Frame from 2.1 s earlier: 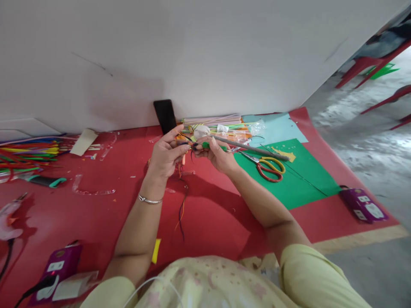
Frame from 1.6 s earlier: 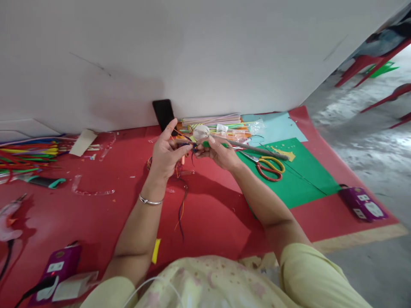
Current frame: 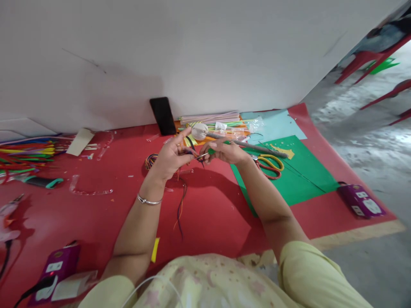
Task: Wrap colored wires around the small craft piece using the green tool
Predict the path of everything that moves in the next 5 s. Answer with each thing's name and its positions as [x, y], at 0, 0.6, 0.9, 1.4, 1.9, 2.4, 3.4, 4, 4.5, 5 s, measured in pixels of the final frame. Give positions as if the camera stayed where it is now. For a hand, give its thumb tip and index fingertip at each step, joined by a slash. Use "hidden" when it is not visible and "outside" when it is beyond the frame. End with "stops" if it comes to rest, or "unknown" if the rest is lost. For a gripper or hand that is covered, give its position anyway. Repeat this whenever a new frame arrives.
green-handled crochet hook: [218, 146] [210, 146] [212, 145] [216, 149] [218, 146] [206, 162] [215, 153] [210, 147] stops
small craft piece with trailing colored cords: [192, 154] [193, 152] [193, 152] [191, 156] [190, 157] [188, 144] [185, 151] [187, 150] stops
left hand: [196, 158]/[192, 127] [193, 153]/[185, 125] [195, 154]/[185, 125] [195, 158]/[195, 134] [193, 158]/[195, 136] [189, 146]/[181, 124] [187, 153]/[187, 136] [190, 152]/[189, 136] [191, 146]/[183, 127] [189, 148]/[186, 130]
right hand: [209, 145]/[207, 155] [203, 134]/[199, 149] [204, 132]/[199, 148] [204, 144]/[203, 153] [205, 142]/[205, 154] [194, 156]/[193, 149] [199, 155]/[197, 157] [201, 137]/[195, 149] [205, 129]/[195, 146] [205, 137]/[195, 150]

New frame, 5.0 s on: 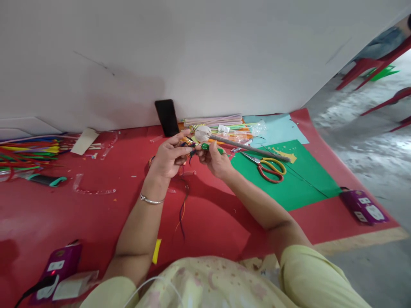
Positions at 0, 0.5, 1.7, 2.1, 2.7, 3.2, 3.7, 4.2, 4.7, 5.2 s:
green-handled crochet hook: [213, 149] [215, 151] [210, 148] [212, 148] [216, 155] [223, 150] [213, 144] [213, 145] [211, 147] [220, 148]
small craft piece with trailing colored cords: [191, 149] [188, 152] [189, 147] [191, 148] [184, 154] [184, 153] [190, 146] [193, 149] [190, 146] [197, 156]
left hand: [194, 150]/[191, 132] [188, 151]/[190, 136] [195, 148]/[191, 130] [194, 149]/[191, 130] [186, 153]/[189, 134] [189, 155]/[192, 136] [198, 148]/[190, 129] [197, 147]/[194, 133] [194, 147]/[188, 128] [201, 161]/[201, 146]
right hand: [210, 139]/[199, 152] [209, 155]/[198, 150] [207, 132]/[199, 148] [212, 134]/[199, 151] [203, 159]/[199, 151] [208, 149]/[207, 155] [207, 131]/[207, 142] [206, 134]/[205, 144] [210, 131]/[199, 146] [208, 142]/[209, 150]

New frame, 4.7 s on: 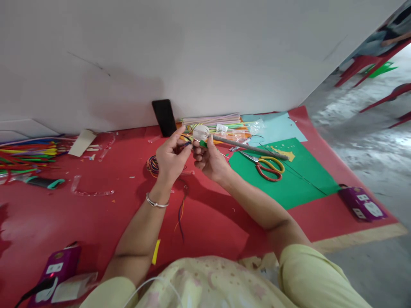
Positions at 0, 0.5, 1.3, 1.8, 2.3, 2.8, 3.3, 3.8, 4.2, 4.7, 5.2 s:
green-handled crochet hook: [208, 146] [217, 147] [221, 150] [206, 162] [206, 158] [219, 151] [209, 148] [206, 148] [206, 148] [208, 149] [211, 149]
small craft piece with trailing colored cords: [187, 145] [194, 156] [193, 156] [187, 146] [187, 148] [188, 155] [189, 150] [187, 145] [187, 143] [188, 146] [187, 150]
left hand: [191, 147]/[184, 127] [198, 160]/[198, 145] [195, 158]/[197, 146] [190, 148]/[186, 134] [188, 152]/[190, 140] [189, 159]/[192, 150] [191, 151]/[193, 140] [191, 145]/[189, 132] [190, 142]/[188, 134] [191, 145]/[188, 135] [187, 148]/[188, 139]
right hand: [206, 131]/[196, 145] [205, 142]/[207, 150] [204, 149]/[210, 160] [194, 157]/[193, 151] [193, 160]/[192, 155] [202, 148]/[206, 162] [199, 140]/[199, 149] [203, 134]/[195, 149] [205, 132]/[197, 148] [206, 133]/[196, 149] [205, 149]/[197, 153]

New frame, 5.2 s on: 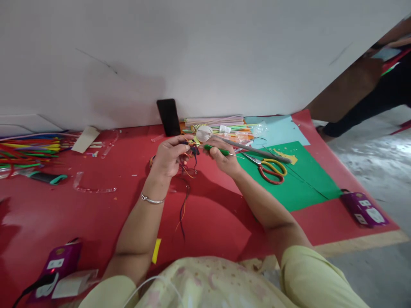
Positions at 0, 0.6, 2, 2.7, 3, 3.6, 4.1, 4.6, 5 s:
left hand: [192, 148]/[193, 138] [197, 148]/[193, 137] [197, 149]/[195, 133] [190, 150]/[194, 137] [187, 151]/[193, 138] [205, 147]/[195, 132] [199, 144]/[197, 136] [198, 148]/[197, 139] [196, 149]/[196, 137]
right hand: [210, 149]/[201, 154] [214, 148]/[200, 154] [212, 132]/[200, 151] [213, 145]/[202, 153] [209, 155]/[200, 152] [211, 140]/[197, 147] [212, 139]/[201, 146] [214, 137]/[204, 144] [214, 128]/[206, 141]

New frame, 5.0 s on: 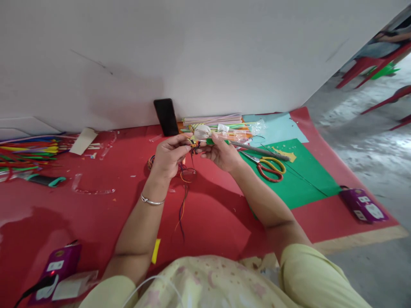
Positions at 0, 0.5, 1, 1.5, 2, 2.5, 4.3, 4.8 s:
green-handled crochet hook: [217, 142] [215, 147] [215, 146] [220, 145] [209, 162] [206, 160] [212, 149] [213, 151]
right hand: [210, 127]/[203, 140] [212, 136]/[199, 141] [208, 137]/[198, 144] [209, 138]/[202, 147] [198, 157]/[194, 153] [196, 159]/[192, 155] [209, 140]/[196, 150] [208, 151]/[194, 152]

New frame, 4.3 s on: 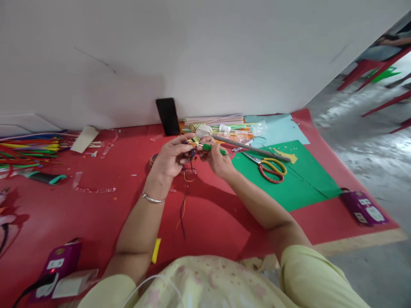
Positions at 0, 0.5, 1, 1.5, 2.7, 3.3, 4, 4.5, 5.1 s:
green-handled crochet hook: [215, 150] [216, 151] [217, 152] [222, 153] [215, 148] [216, 148] [217, 146] [218, 148] [225, 150]
small craft piece with trailing colored cords: [192, 150] [191, 153] [187, 154] [187, 160] [191, 147] [191, 146] [197, 150] stops
left hand: [193, 148]/[193, 137] [192, 149]/[194, 137] [187, 149]/[191, 139] [186, 157]/[194, 146] [201, 150]/[196, 134] [194, 144]/[192, 132] [197, 153]/[199, 142] stops
right hand: [211, 140]/[199, 150] [211, 151]/[197, 152] [212, 159]/[199, 152] [213, 155]/[202, 159] [211, 139]/[196, 147] [209, 140]/[199, 148] [209, 131]/[206, 145] [206, 138]/[208, 150] [213, 143]/[206, 153]

